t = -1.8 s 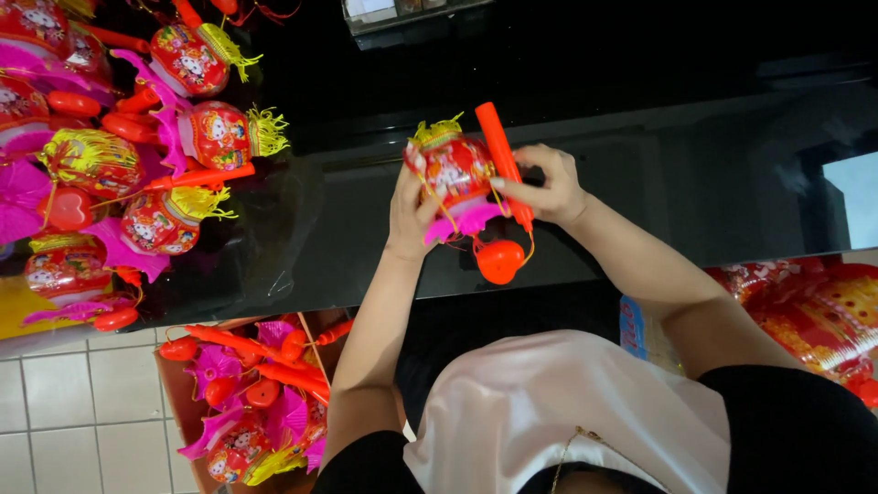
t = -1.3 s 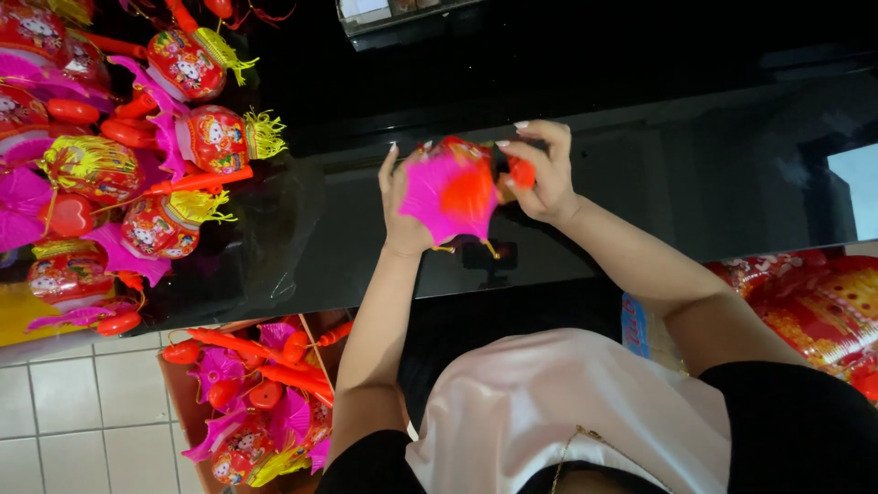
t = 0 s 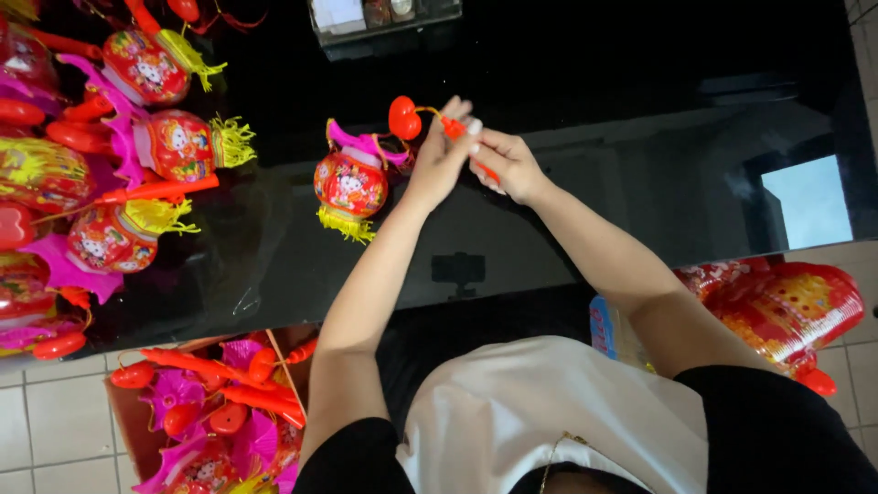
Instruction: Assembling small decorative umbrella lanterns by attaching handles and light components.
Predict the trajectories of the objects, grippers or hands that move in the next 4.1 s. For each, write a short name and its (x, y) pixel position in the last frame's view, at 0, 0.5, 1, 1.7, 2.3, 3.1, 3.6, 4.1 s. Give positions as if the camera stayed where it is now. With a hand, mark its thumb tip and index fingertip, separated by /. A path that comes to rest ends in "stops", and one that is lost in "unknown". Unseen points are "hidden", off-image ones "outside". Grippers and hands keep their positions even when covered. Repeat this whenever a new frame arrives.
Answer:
red toy lantern with pink canopy and yellow fringe: (350, 184) (338, 187) (333, 187) (336, 188) (335, 187) (333, 188) stops
red plastic handle tube: (479, 158) (474, 151) (464, 135) (479, 133) (480, 131) (473, 133) (474, 131) (437, 173)
blue and white battery: hidden hidden hidden hidden hidden hidden (428, 110) (412, 130)
left hand: (475, 129)/(457, 104) (450, 128)/(455, 109) (435, 118)/(438, 101) (437, 116)/(440, 101) (438, 114)/(440, 105) (427, 108)/(435, 108) (414, 103)/(429, 100) (390, 99)/(409, 102)
right hand: (475, 142)/(462, 150) (476, 146)/(459, 157) (479, 137)/(483, 160) (486, 136)/(493, 152) (486, 138)/(497, 137) (480, 145)/(489, 131) (482, 143)/(488, 131) (452, 190)/(435, 184)

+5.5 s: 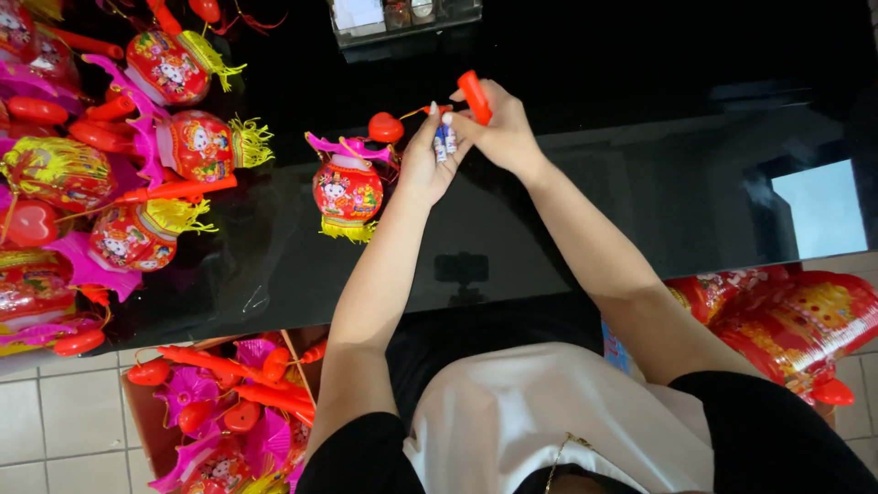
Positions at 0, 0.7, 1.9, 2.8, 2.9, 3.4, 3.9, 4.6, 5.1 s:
red plastic handle tube: (475, 97) (439, 134) (483, 130) (468, 138) stops
blue and white battery: (450, 140) hidden (461, 88) stops
blue and white battery: (440, 144) hidden (456, 132) stops
left hand: (435, 106)/(456, 111) (419, 103)/(436, 99) (430, 104)/(437, 98) (429, 106)/(430, 95) (426, 105)/(427, 96) stops
right hand: (452, 111)/(459, 97) (438, 150)/(431, 109) (478, 143)/(483, 125) (467, 149)/(475, 136) (466, 150)/(473, 137) (472, 146)/(475, 135) (469, 151)/(477, 137) (477, 137)/(479, 151) (471, 142)/(472, 140)

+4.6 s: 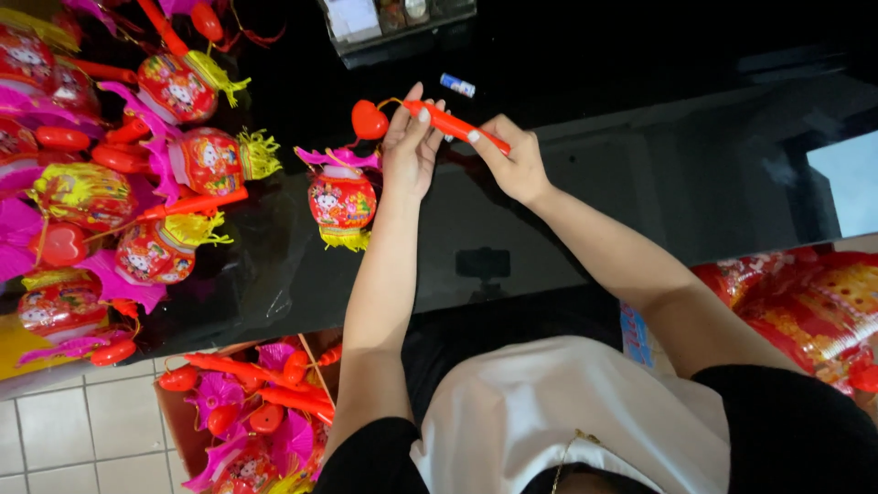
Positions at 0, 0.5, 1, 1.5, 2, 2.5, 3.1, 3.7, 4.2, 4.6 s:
red toy lantern with pink canopy and yellow fringe: (342, 199) (340, 194) (341, 183) (341, 180) (343, 170) (345, 162) (350, 159) (353, 169) (394, 253) (362, 403)
red plastic handle tube: (469, 133) (465, 133) (466, 131) (470, 135) (473, 139) (474, 138) (478, 116) (448, 149) (469, 196) (415, 260)
left hand: (425, 115)/(418, 89) (425, 111)/(422, 91) (426, 113)/(425, 88) (437, 117)/(433, 96) (448, 125)/(440, 102) (454, 126)/(443, 101) (478, 152)/(453, 103) (394, 171)/(330, 135) (396, 228)/(399, 195) (442, 351)/(392, 320)
right hand: (474, 135)/(478, 148) (469, 140)/(470, 138) (471, 141)/(467, 132) (464, 144)/(463, 128) (465, 147)/(465, 126) (466, 147)/(469, 127) (469, 138)/(475, 119) (437, 143)/(429, 132) (465, 181)/(453, 187) (453, 296)/(433, 274)

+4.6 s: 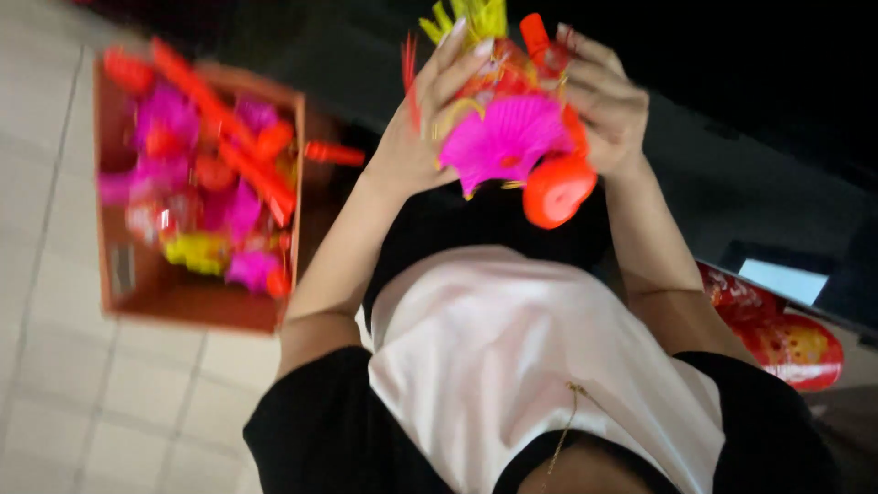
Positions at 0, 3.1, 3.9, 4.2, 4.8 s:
red toy lantern with pink canopy and yellow fringe: (497, 103) (260, 195) stops
right hand: (551, 119)/(545, 81) (661, 57)/outside outside outside outside

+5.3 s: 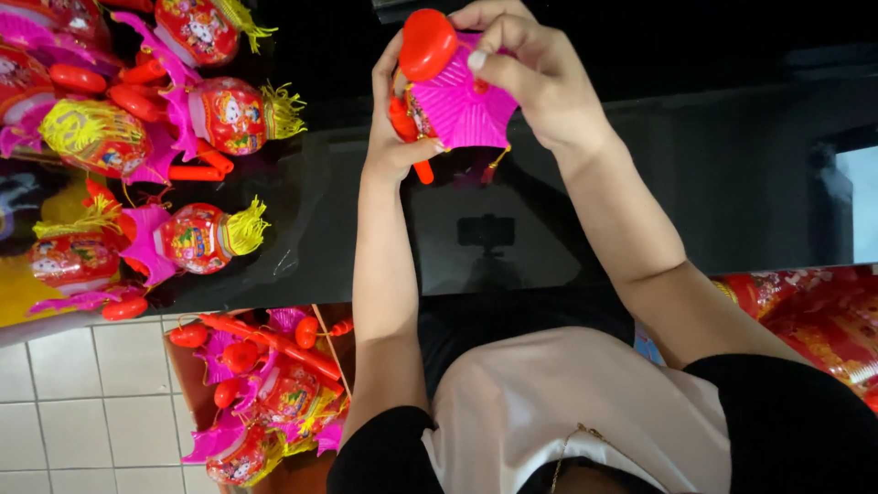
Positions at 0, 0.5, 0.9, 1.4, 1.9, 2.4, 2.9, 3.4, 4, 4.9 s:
red toy lantern with pink canopy and yellow fringe: (460, 96) (440, 65) (453, 53) (509, 110) (506, 110) (502, 112) (497, 108) (491, 120) (480, 122) (469, 235)
left hand: (443, 142)/(403, 39) (393, 97)/(406, 54) (387, 66)/(408, 81) (415, 108)/(427, 97) (462, 138)/(465, 93) (453, 124)/(444, 135) (437, 118)/(445, 89) (480, 143)/(480, 95) (395, 110)/(423, 112) (452, 321)/(448, 244)
right hand: (476, 60)/(481, 69) (459, 136)/outside (463, 68)/(451, 12) (545, 106)/(496, 89) (529, 125)/(526, 67) (524, 134)/(525, 74) (526, 119)/(520, 76) (480, 174)/(468, 137) (477, 171)/(477, 145) (526, 245)/(508, 192)

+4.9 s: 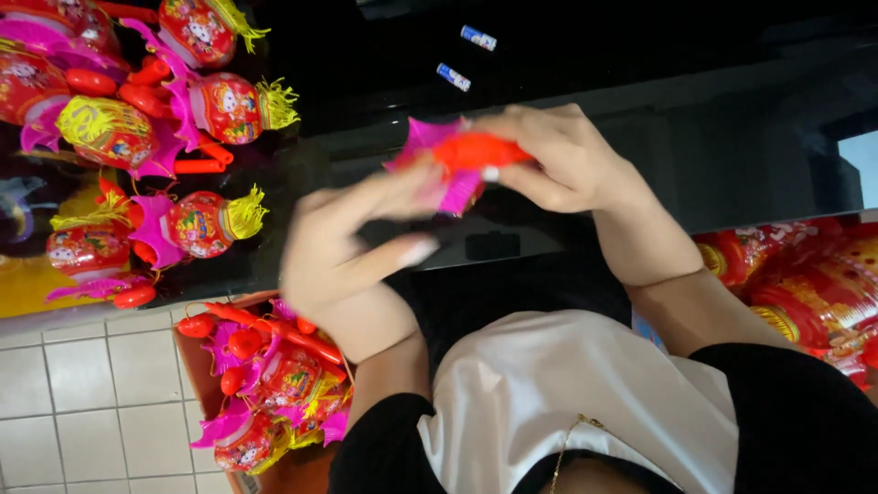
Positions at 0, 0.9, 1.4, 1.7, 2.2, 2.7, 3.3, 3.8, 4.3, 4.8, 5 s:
red toy lantern with pink canopy and yellow fringe: (439, 167) (394, 105) (402, 117) (409, 117) (416, 125) (420, 126) (430, 127) (465, 181) (379, 129) (320, 148) (327, 151)
left hand: (425, 243)/(415, 167) (350, 75)/(404, 66) (364, 82)/(412, 83) (376, 80)/(418, 85) (391, 91)/(424, 99) (394, 85)/(426, 99) (456, 180)/(426, 102) (468, 210)/(482, 219) (396, 133)/(353, 112) (462, 118)/(443, 130) (484, 73)/(470, 66)
right hand: (492, 173)/(473, 124) (508, 54)/(481, 76) (490, 66)/(471, 79) (490, 67)/(468, 80) (487, 77)/(474, 107) (481, 88)/(459, 96) (482, 126)/(471, 112) (527, 198)/(499, 198) (483, 78)/(469, 75) (473, 96)/(460, 107) (479, 96)/(468, 106)

